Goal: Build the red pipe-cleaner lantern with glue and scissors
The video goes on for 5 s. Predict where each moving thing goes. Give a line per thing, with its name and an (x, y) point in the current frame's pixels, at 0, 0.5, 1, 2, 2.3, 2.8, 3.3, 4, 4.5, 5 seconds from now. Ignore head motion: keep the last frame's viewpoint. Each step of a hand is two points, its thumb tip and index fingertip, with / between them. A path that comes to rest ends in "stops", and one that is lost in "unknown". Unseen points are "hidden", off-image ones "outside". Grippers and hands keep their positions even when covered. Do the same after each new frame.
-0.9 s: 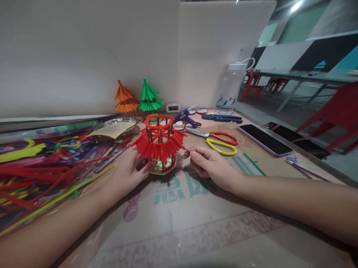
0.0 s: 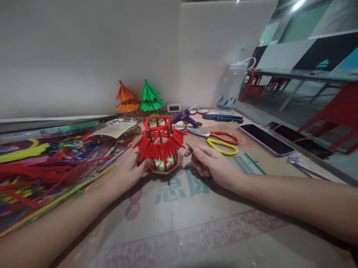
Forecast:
short brown stick: (190, 147) (189, 149) (185, 155) stops
right hand: (190, 147)/(187, 157) (190, 148)/(186, 159) (187, 155)/(185, 167) stops

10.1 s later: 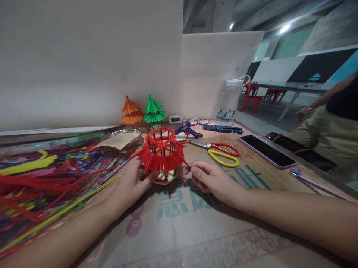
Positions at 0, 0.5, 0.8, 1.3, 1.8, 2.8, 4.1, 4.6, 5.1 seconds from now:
left hand: (155, 170)/(152, 164) (156, 170)/(152, 164) (156, 170)/(152, 164) (156, 169)/(152, 163) (156, 168)/(151, 164) (156, 168)/(152, 162) (156, 167)/(152, 157) (157, 168)/(159, 160) (156, 167)/(152, 159)

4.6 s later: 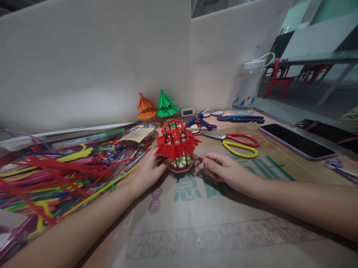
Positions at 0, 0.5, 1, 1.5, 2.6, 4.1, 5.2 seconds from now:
right hand: (200, 160)/(199, 169) (200, 158)/(196, 167) (199, 158)/(198, 167) (199, 159)/(198, 171) (199, 158)/(198, 167) (200, 155)/(199, 164) (201, 154)/(200, 161)

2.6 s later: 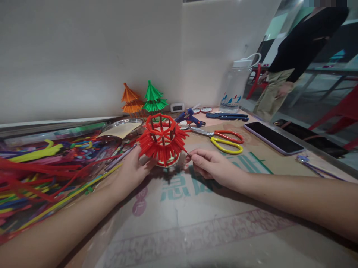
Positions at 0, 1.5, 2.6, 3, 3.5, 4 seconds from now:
right hand: (187, 155)/(186, 165) (188, 152)/(187, 161) (190, 150)/(188, 158) (190, 153)/(188, 156) stops

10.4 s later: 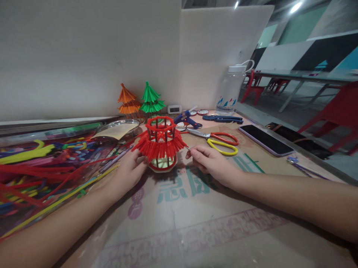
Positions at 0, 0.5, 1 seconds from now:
left hand: (149, 157)/(153, 155) (156, 157)/(154, 147) (157, 158)/(155, 151)

